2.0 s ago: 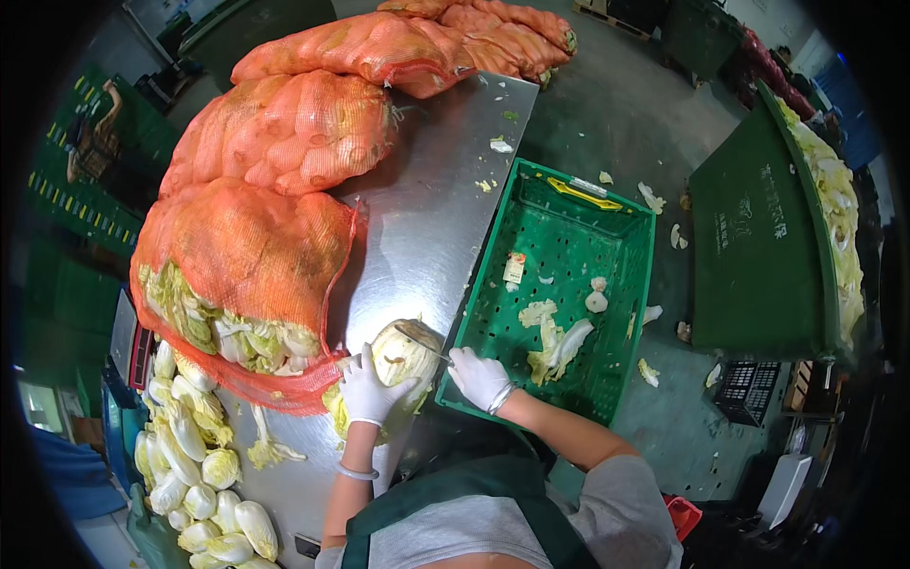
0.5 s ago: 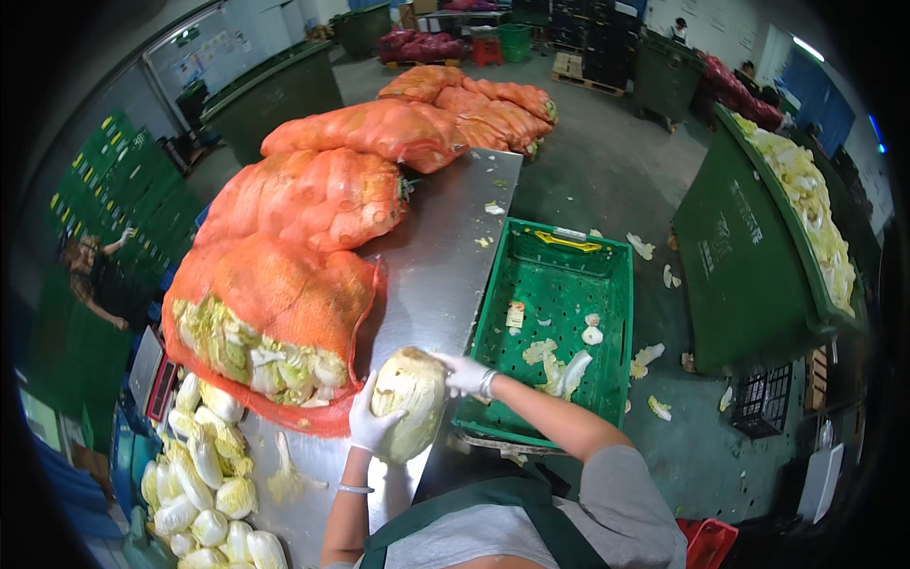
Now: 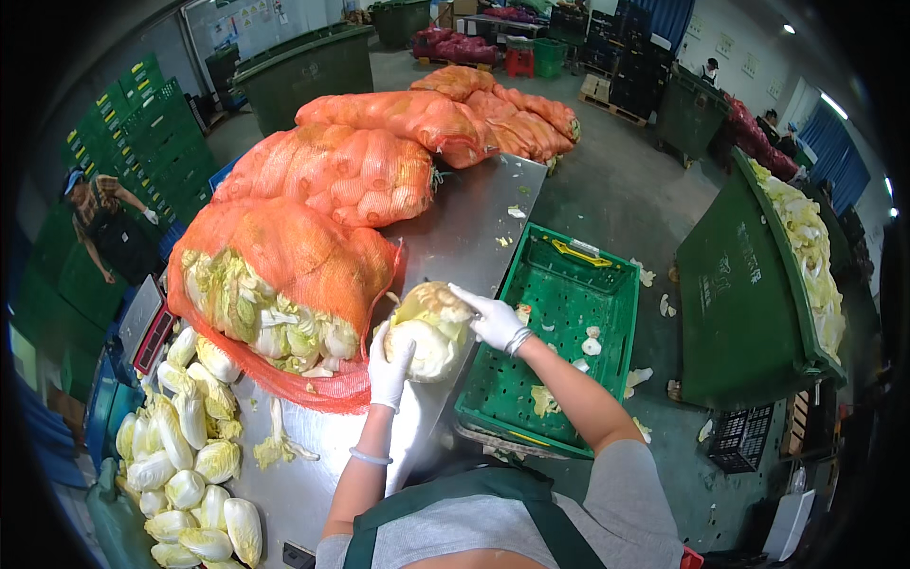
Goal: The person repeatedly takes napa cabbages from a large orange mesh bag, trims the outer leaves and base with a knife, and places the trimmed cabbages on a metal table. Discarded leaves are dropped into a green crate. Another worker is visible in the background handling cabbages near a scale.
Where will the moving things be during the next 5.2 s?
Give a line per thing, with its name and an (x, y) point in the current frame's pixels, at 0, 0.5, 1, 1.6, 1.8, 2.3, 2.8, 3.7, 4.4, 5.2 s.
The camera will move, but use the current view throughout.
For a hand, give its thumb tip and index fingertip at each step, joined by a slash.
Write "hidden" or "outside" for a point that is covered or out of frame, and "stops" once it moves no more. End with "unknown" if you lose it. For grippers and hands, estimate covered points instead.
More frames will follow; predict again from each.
large pale napa cabbage: (429, 333) (374, 381) (427, 368) (427, 368) (427, 355) (400, 358) (411, 387) (431, 359) (429, 368) (422, 366)
curved knife with wooden handle: (466, 309) (598, 348) (481, 406) (536, 456) (565, 452) (516, 382) (423, 345) hidden hidden hidden
loose cabbage leaf with long stalk: (277, 441) (277, 441) (270, 442) (430, 323) (552, 291) stops
bunch of outer cabbage leaves: hidden (558, 311) (570, 333) stops
left hand: (409, 344)/(389, 327) (329, 410)/(354, 382) (302, 442)/(277, 436) (428, 414)/(409, 353) (435, 379)/(397, 332) (374, 360)/(407, 349) (389, 410)/(407, 400) (369, 327)/(362, 327) (416, 352)/(404, 345) (409, 358)/(401, 345)
right hand: (477, 322)/(453, 285) (586, 322)/(592, 309) (452, 386)/(461, 358) (536, 431)/(536, 420) (561, 443)/(561, 431) (505, 387)/(504, 369) (423, 372)/(422, 343) (430, 340)/(434, 333) (478, 353)/(492, 328) (471, 339)/(472, 337)

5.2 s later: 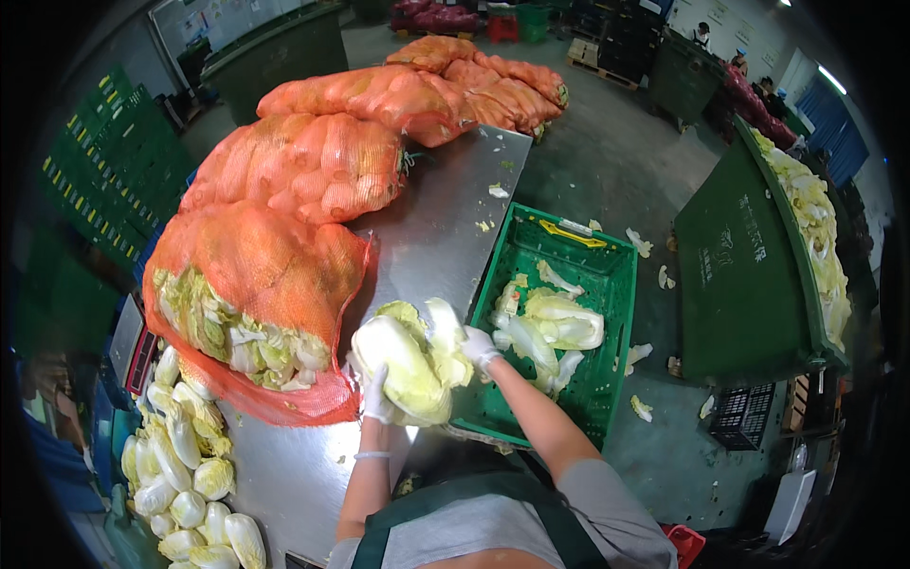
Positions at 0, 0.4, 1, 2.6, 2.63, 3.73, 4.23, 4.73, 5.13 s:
large pale napa cabbage: (402, 370) (407, 434) (444, 445) (376, 405) (373, 408) (379, 416) (377, 424) (380, 434) (384, 428)
curved knife with wooden handle: hidden (513, 336) (495, 385) (375, 389) (368, 395) (433, 299) (404, 339) (381, 372) (407, 356)
pile of pale peeled cabbage leaves: hidden hidden hidden (423, 331) (423, 331) (428, 321) (421, 315) (443, 304) (443, 304)
left hand: (385, 367)/(378, 350) (369, 444)/(401, 399) (401, 484)/(435, 418) (345, 430)/(354, 415) (342, 433)/(354, 417) (373, 438)/(336, 417) (375, 457)/(333, 425) (381, 471)/(343, 439) (379, 448)/(362, 415)
right hand: (453, 338)/(455, 335) (515, 362)/(509, 347) (505, 390)/(493, 368) (399, 397)/(388, 382) (396, 398)/(385, 384) (430, 326)/(437, 291) (418, 324)/(413, 309) (391, 389)/(393, 369) (410, 375)/(419, 367)

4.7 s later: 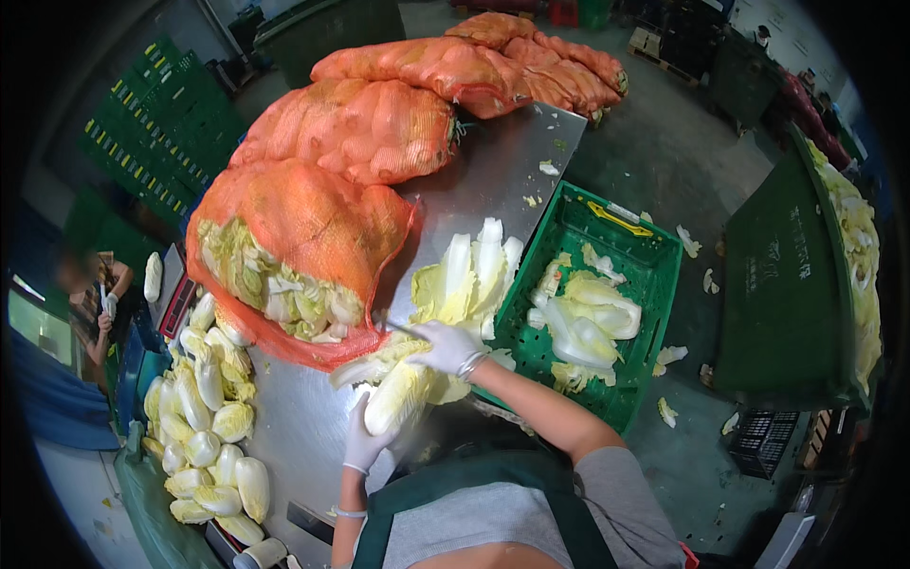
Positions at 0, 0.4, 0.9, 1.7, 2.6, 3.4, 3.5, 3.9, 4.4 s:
large pale napa cabbage: (401, 394) (406, 389) (472, 314) (466, 385) (205, 418) hidden hidden hidden hidden
curved knife with wooden handle: (411, 333) (439, 319) (500, 298) (605, 259) hidden hidden hidden (441, 249) hidden
pile of pale peeled cabbage leaves: (472, 280) (472, 280) (472, 280) (472, 280) (472, 280) (551, 275) (552, 267) (564, 299) (564, 299)
left hand: (396, 431)/(364, 395) (397, 407)/(386, 373) (474, 358)/(442, 317) (428, 397)/(451, 370) (184, 438)/(188, 416) (291, 322)/(287, 312) (305, 314)/(302, 305) (310, 245)/(317, 260) (304, 193)/(305, 213)
right hand: (418, 351)/(424, 332) (440, 339)/(449, 332) (507, 351)/(516, 319) (589, 284)/(597, 262) (576, 306)/(568, 302) (518, 311)/(522, 288) (521, 287)/(528, 263) (435, 255)/(431, 246) (367, 231)/(369, 222)

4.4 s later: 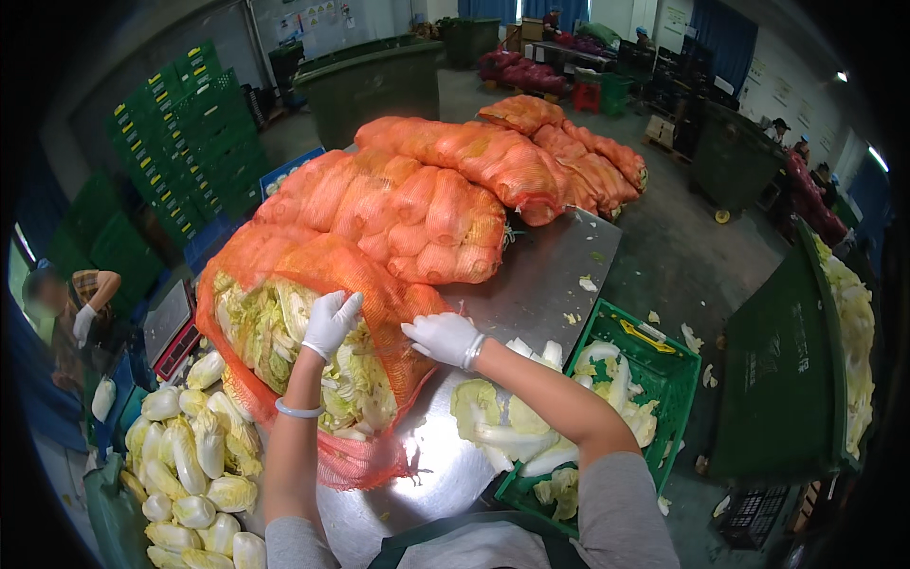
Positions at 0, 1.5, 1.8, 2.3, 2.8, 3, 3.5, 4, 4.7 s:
curved knife with wooden handle: hidden (476, 417) (536, 403) (505, 482) (530, 463) (518, 475) (512, 479) (527, 440) (629, 398)
greenish napa cabbage: hidden (390, 409) (380, 468) (378, 475) (486, 484) (482, 480) (481, 482) (490, 457) (470, 424)
left hand: (358, 294)/(355, 314) (425, 373)/(409, 343) (394, 516)/(362, 492) (394, 480)/(359, 449) (472, 515)/(465, 468) (470, 514)/(454, 470) (472, 513)/(453, 477) (476, 492)/(456, 444) (468, 463)/(445, 430)
right hand: (420, 344)/(422, 335) (471, 433)/(469, 423) (526, 424)/(528, 409) (493, 489)/(495, 468) (534, 489)/(538, 475) (523, 492)/(528, 484) (520, 491)/(520, 488) (522, 467)/(526, 433) (609, 396)/(607, 393)

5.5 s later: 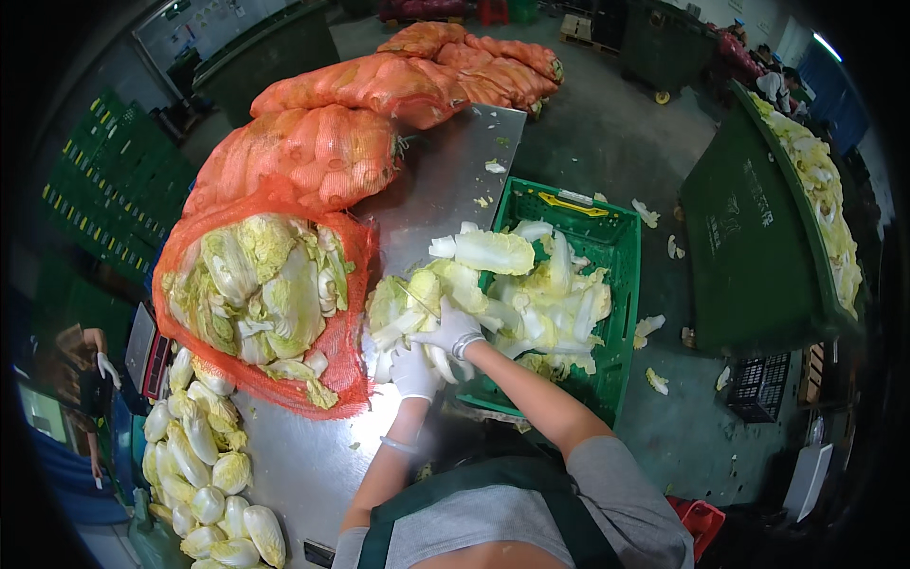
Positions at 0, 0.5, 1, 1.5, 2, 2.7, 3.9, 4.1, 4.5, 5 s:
curved knife with wooden handle: (428, 310) (450, 300) (480, 286) (524, 308) (505, 330) (551, 304) (481, 339) (484, 336) (500, 330) hidden
greenish napa cabbage: (424, 324) (425, 345) (423, 311) (440, 327) (460, 319) (451, 332) (444, 317) (451, 315) (460, 318) (438, 322)
left hand: (434, 360)/(408, 334) (413, 363)/(411, 345) (417, 340)/(420, 316) (406, 341)/(442, 325) (450, 350)/(438, 325) (405, 355)/(457, 341) (471, 371)/(425, 343) (468, 368)/(420, 334) (446, 355)/(416, 327) (400, 352)/(440, 329)
right hand: (416, 335)/(447, 301) (475, 314)/(479, 293) (481, 310)/(486, 298) (500, 324)/(506, 313) (490, 335)/(489, 323) (528, 311)/(534, 298) (474, 351)/(485, 334) (475, 348)/(485, 340) (481, 342)/(488, 333) (545, 312)/(553, 299)

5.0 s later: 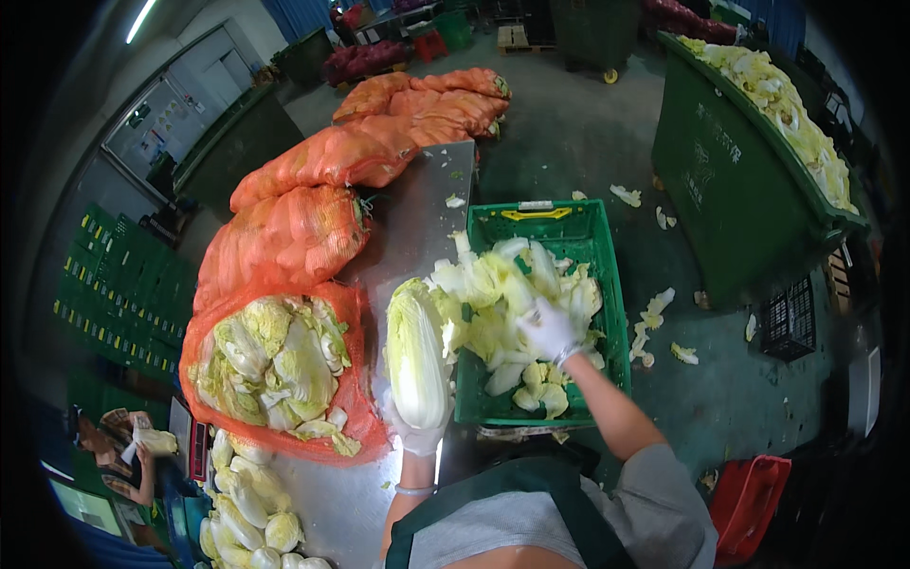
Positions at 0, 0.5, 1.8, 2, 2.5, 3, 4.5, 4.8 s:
curved knife with wooden handle: hidden hidden (483, 367) (494, 364) (505, 365) (530, 336) (552, 322) (502, 376)
greenish napa cabbage: (417, 356) (435, 360) (446, 371) (451, 374) (456, 372) (454, 381) (422, 376) (458, 344)
left hand: (390, 389)/(421, 362) (414, 390)/(430, 370) (439, 384)/(442, 369) (433, 383)/(451, 369) (421, 383)/(448, 368) (429, 387)/(449, 375) (422, 415)/(403, 384) (432, 378)/(461, 361)
right hand: (519, 322)/(525, 308) (477, 373)/(488, 342) (470, 383)/(477, 352) (479, 378)/(479, 354) (491, 380)/(491, 361) (515, 349)/(519, 328) (530, 311)/(534, 301) (491, 379)/(480, 373)

